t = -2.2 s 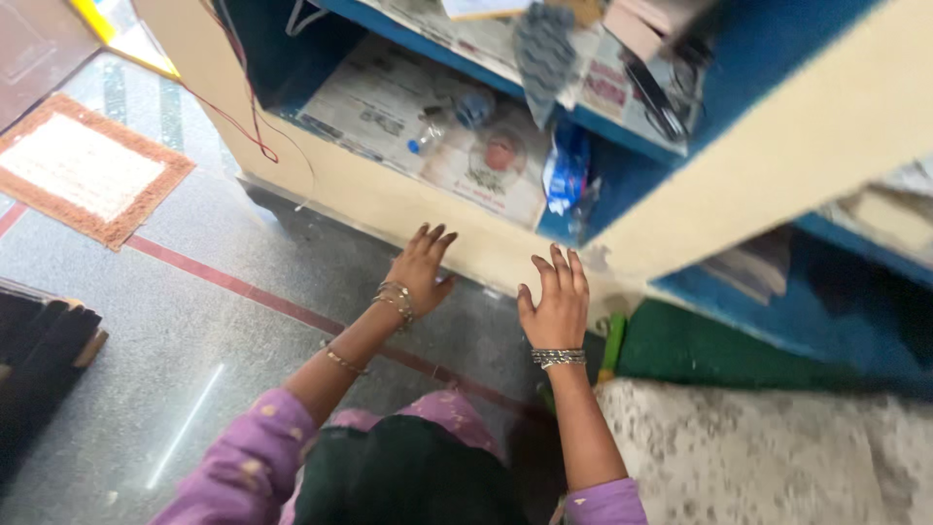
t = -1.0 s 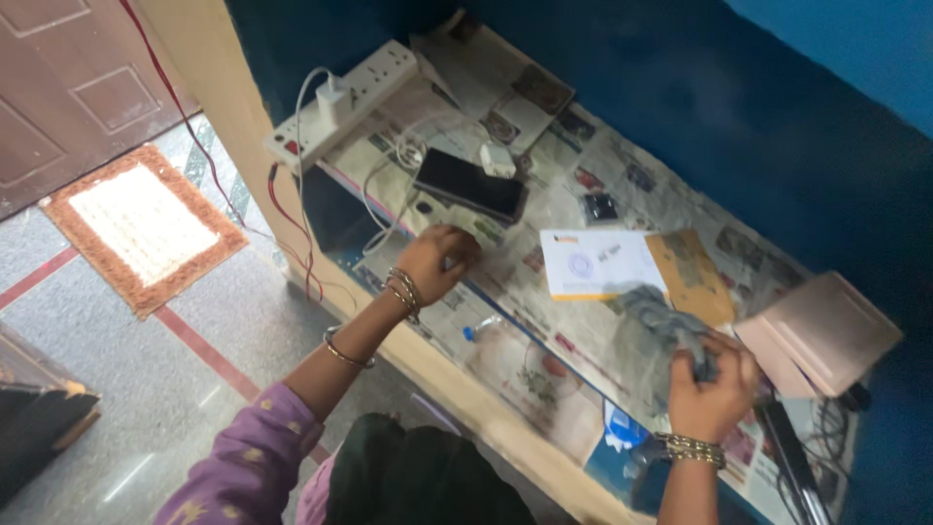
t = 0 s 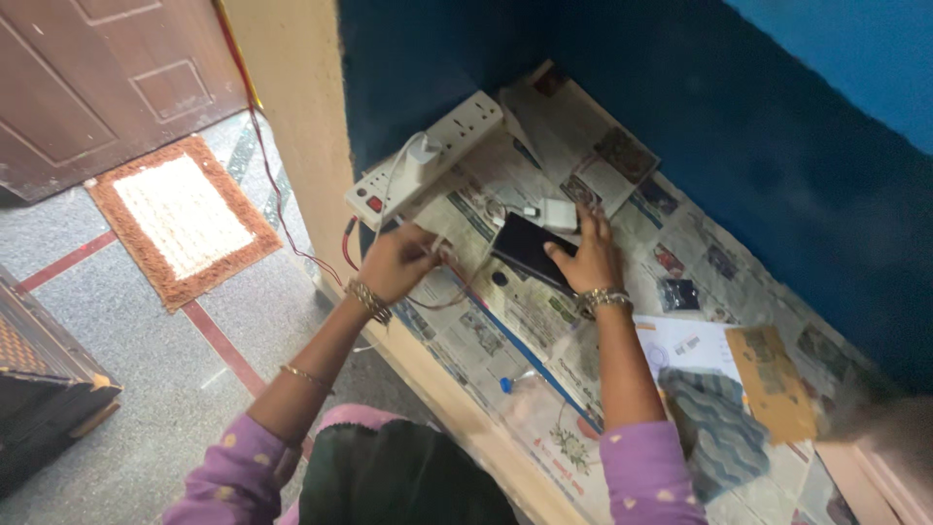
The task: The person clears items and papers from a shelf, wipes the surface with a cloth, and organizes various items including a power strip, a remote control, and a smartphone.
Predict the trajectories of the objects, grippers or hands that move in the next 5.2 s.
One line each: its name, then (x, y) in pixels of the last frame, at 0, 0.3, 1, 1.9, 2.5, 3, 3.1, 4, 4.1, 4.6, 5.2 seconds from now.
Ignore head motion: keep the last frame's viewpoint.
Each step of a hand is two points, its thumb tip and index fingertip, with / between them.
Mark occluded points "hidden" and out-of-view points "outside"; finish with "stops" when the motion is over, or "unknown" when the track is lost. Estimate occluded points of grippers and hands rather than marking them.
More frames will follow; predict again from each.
white charger plug: (560, 216) (551, 215) (593, 316) (397, 278) (389, 278) (419, 318) (420, 306) hidden hidden hidden hidden
dark grey power bank: (536, 251) (536, 251) (536, 251) (536, 251) (536, 251) (545, 260) (546, 262) (472, 288) (468, 279) (461, 276) (493, 403)
short white USB cable: (452, 270) (451, 264) (438, 300) (442, 318) (443, 314) (449, 345) (451, 322) (469, 381) (481, 382) (479, 381) (578, 385)
left hand: (438, 256)/(441, 243) (424, 256)/(428, 243) (381, 224)/(392, 206) (387, 258)/(409, 253) (382, 250)/(391, 256) (420, 289)/(432, 294) (422, 273)/(436, 283) (444, 273)/(493, 258) (441, 268)/(485, 250) (440, 254)/(461, 237) (483, 369)/(550, 405)
right hand: (552, 246)/(585, 206) (541, 228)/(564, 204) (594, 337)/(596, 305) (488, 312)/(491, 286) (565, 274)/(557, 278) (537, 296)/(560, 249) (543, 296)/(564, 248) (532, 332)/(538, 333) (523, 355)/(506, 361) (503, 358)/(498, 381) (593, 356)/(586, 347)

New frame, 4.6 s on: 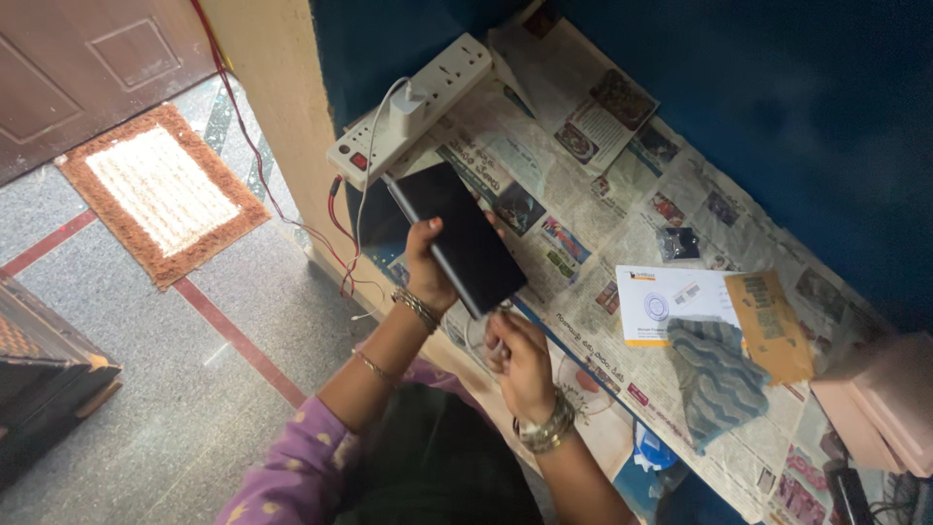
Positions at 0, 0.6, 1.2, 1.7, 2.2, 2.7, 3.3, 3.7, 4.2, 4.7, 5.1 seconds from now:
dark grey power bank: (456, 239) (489, 365) (575, 473) outside outside outside outside outside outside outside hidden
short white USB cable: (478, 344) (577, 344) outside outside outside outside outside outside outside hidden hidden
left hand: (435, 215)/(456, 198) (485, 330)/(552, 363) (644, 514)/outside outside outside outside outside outside outside outside outside
right hand: (504, 319)/(499, 341) (594, 313)/(586, 305) outside outside outside outside outside outside outside outside outside

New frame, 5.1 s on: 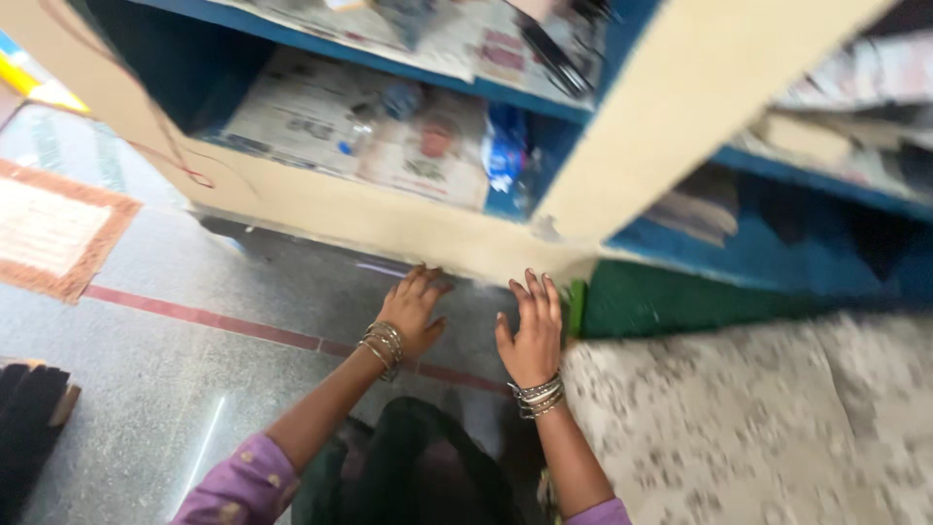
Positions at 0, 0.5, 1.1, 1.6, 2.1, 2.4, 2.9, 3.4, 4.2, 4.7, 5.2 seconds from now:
grey-blue wavy-striped cloth: (401, 17) (401, 17) outside outside outside stops
left hand: (442, 323)/(449, 283) (390, 193)/(386, 163) (361, 25)/(359, 7) (366, 10)/outside (328, 16)/outside outside outside outside outside outside outside
right hand: (503, 315)/(513, 282) (460, 157)/(457, 126) (410, 23)/outside (460, 6)/outside outside outside outside outside outside outside outside

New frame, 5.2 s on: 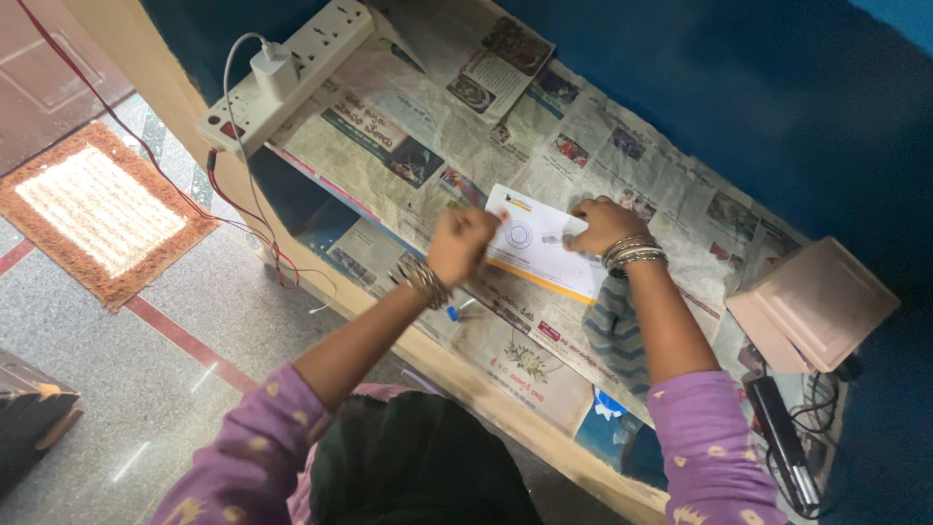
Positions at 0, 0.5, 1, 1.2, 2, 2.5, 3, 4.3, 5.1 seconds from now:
grey-blue wavy-striped cloth: (618, 335) (618, 335) (618, 335) (618, 335) (618, 335) (618, 335) (618, 335) (618, 335) (642, 381)
white envelope with yellow stripe: (547, 244) (604, 214) (764, 477) outside outside outside outside hidden hidden
small dark item in clear plastic: (631, 249) (726, 241) outside outside hidden hidden outside hidden hidden
long black remote-like device: (783, 442) (783, 442) (783, 442) (783, 442) (783, 442) (783, 442) (783, 442) (783, 442) (793, 473)
left hand: (498, 217)/(488, 243) (543, 292)/(521, 289) (660, 410)/(642, 409) outside outside outside outside outside (648, 464)/(670, 427)
right hand: (569, 254)/(577, 211) (680, 239)/(694, 221) outside/(726, 518) outside outside outside outside outside (769, 495)/(813, 478)

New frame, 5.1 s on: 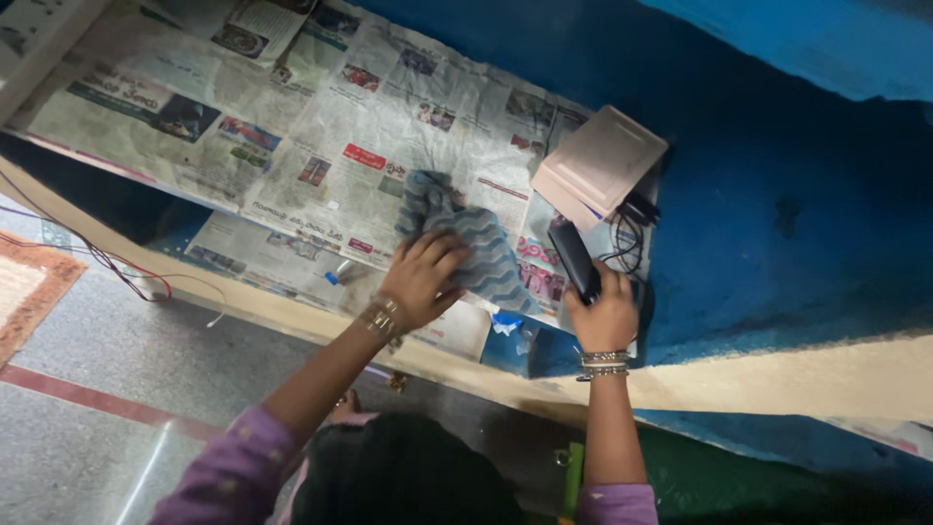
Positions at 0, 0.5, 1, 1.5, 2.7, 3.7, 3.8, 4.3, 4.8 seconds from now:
grey-blue wavy-striped cloth: (464, 241) (453, 257) (299, 143) (259, 160) stops
pink plastic hinged box: (601, 165) (601, 165) (589, 155) (507, 183) (478, 251) (432, 408) (415, 441) outside outside
long black remote-like device: (576, 262) (487, 262) stops
left hand: (460, 291)/(465, 255) (395, 239)/(401, 201) (315, 121)/(288, 76) (405, 189)/(409, 170) (409, 247)/(456, 240) (409, 350)/(419, 321) (426, 363)/(438, 341) outside/(542, 514) outside
right hand: (571, 289)/(596, 263) (561, 219)/(594, 197) (575, 141)/(592, 128) (419, 224)/(422, 204) (523, 323)/(546, 316) (449, 455)/(464, 417) (426, 494)/(457, 452) outside outside

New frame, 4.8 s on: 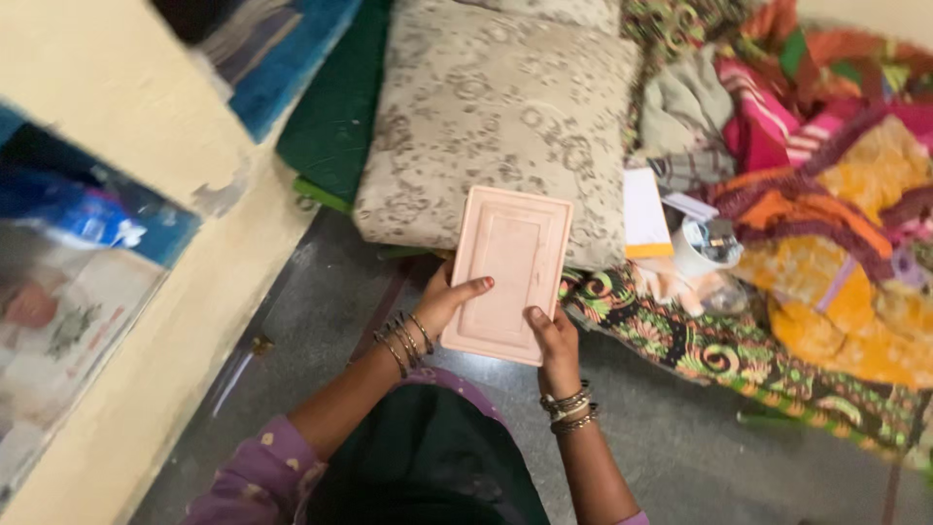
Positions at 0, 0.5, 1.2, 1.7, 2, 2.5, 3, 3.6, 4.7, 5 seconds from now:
pink plastic hinged box: (507, 274) (650, 309) (644, 261) (635, 275) (635, 275) hidden hidden hidden hidden hidden
left hand: (488, 281)/(480, 259) (650, 299)/(630, 286) (659, 310)/(665, 288) (637, 288)/(643, 251) (521, 330)/(502, 283) outside outside outside outside outside
right hand: (536, 312)/(528, 299) (672, 350)/(656, 345) (650, 286)/(660, 292) (644, 262)/(644, 238) (536, 285)/(520, 252) (302, 436)/(241, 418) (11, 436)/outside outside outside outside

